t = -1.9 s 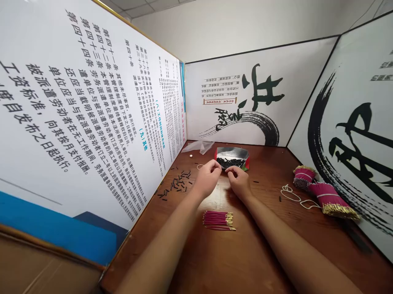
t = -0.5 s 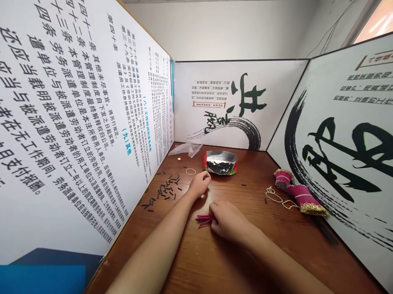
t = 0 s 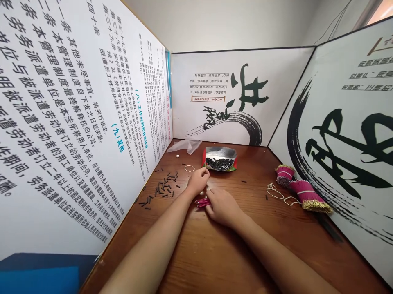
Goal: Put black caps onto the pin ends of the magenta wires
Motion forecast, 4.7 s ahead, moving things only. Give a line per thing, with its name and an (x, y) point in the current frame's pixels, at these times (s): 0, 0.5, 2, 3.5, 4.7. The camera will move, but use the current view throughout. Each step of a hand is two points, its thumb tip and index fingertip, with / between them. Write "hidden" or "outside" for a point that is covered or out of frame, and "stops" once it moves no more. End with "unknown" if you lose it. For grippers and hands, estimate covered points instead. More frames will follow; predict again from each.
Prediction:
bunch of magenta wires: (203, 202) (210, 194) (199, 171) (206, 174) (202, 169)
single magenta wire: hidden hidden (203, 206) (212, 192) hidden
left hand: (207, 176)/(208, 178) (213, 188)/(214, 191) (205, 173)/(197, 176) (211, 178)/(207, 179) (205, 174)/(206, 173)
right hand: (208, 205)/(208, 201) (215, 194)/(212, 194) (214, 205)/(213, 208) (218, 197)/(219, 198) (221, 171)/(218, 171)

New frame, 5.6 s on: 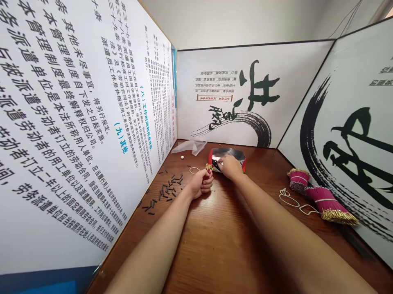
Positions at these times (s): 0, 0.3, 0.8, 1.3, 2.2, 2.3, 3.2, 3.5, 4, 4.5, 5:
right hand: (220, 163)/(218, 165) (215, 157)/(213, 158) (220, 169)/(217, 168) (222, 168)/(219, 168) (222, 167)/(218, 168) (221, 168)/(218, 168) (215, 171)/(216, 172) (222, 170)/(220, 167) (218, 179)/(218, 175) (219, 179)/(220, 177) (225, 170)/(219, 167)

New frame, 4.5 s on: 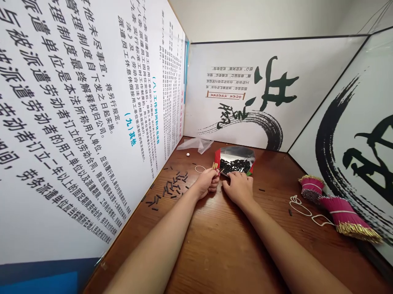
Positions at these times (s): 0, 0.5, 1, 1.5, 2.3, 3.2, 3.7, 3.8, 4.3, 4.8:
left hand: (219, 175)/(217, 175) (222, 175)/(216, 173) (226, 174)/(218, 173) (226, 175)/(220, 175) (224, 174)/(217, 174) (219, 177)/(215, 173) (218, 173)/(215, 172) (219, 173)/(215, 171) (224, 173)/(218, 173) (227, 176)/(220, 176)
right hand: (225, 180)/(226, 177) (234, 171)/(227, 167) (231, 171)/(226, 171) (228, 172)/(227, 169) (226, 172)/(225, 172) (225, 179)/(222, 177) (230, 173)/(225, 167) (230, 171)/(226, 166) (232, 170)/(230, 169) (233, 170)/(229, 169)

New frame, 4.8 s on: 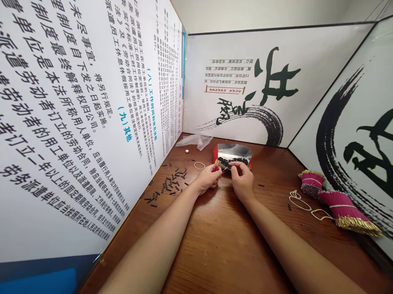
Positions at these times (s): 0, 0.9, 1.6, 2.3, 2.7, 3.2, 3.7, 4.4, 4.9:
left hand: (227, 172)/(220, 172) (224, 169)/(221, 171) (218, 170)/(217, 171) (222, 169)/(218, 170) (223, 167)/(219, 170) (224, 165)/(220, 168) (222, 168)/(218, 170) (223, 167)/(217, 168) (218, 169)/(216, 170)
right hand: (232, 166)/(229, 165) (227, 167)/(226, 164) (224, 176)/(225, 173) (227, 172)/(224, 162) (226, 172)/(221, 165) (226, 172)/(220, 164) (226, 172)/(223, 165) (227, 172)/(222, 167) (226, 173)/(220, 163)

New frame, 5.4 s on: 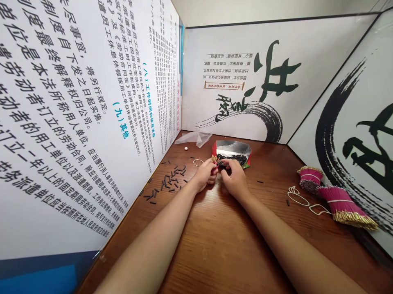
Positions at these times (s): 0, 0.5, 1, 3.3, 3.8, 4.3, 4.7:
right hand: (224, 170)/(220, 162) (225, 169)/(220, 163) (228, 167)/(223, 161) (230, 160)/(231, 160) (229, 161)/(228, 160) (222, 162)/(227, 162) (221, 164)/(226, 161)

